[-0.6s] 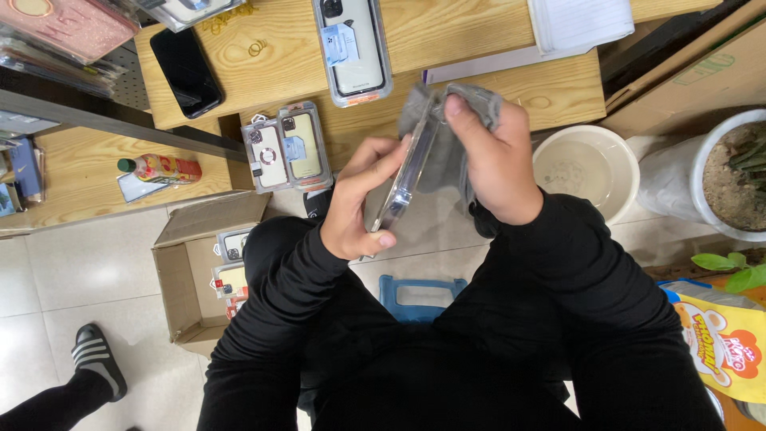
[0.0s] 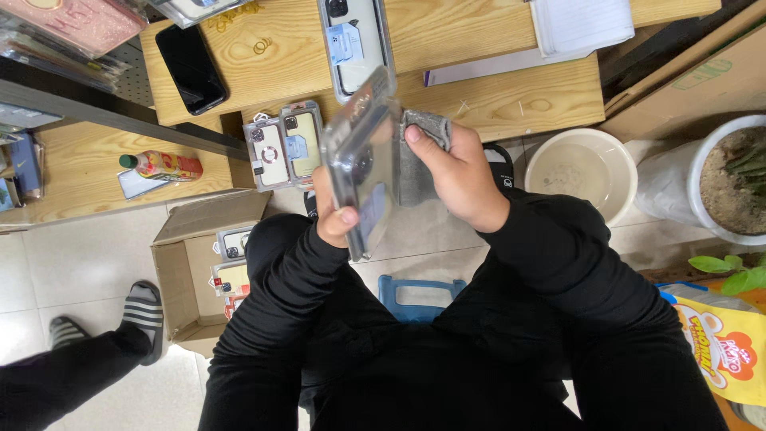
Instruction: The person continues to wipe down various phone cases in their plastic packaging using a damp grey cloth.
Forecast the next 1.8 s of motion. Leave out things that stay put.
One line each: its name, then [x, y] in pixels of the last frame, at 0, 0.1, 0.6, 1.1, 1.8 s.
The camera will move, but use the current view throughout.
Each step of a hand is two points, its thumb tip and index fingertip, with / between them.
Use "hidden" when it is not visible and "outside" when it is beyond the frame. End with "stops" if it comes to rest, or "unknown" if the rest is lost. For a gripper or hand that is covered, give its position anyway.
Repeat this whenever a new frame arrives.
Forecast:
phone case in clear plastic packaging: [361, 165] [344, 163] [290, 134] [395, 170] [391, 180]
grey cloth: [421, 156] [416, 162] [400, 199] [444, 134] [436, 150]
left hand: [356, 223]/[369, 126] [338, 220]/[348, 119] [298, 188]/[286, 87] [403, 211]/[405, 126] [418, 204]/[408, 128]
right hand: [408, 130]/[396, 133] [398, 138]/[386, 141] [390, 164]/[398, 187] [438, 143]/[420, 132] [419, 162]/[418, 155]

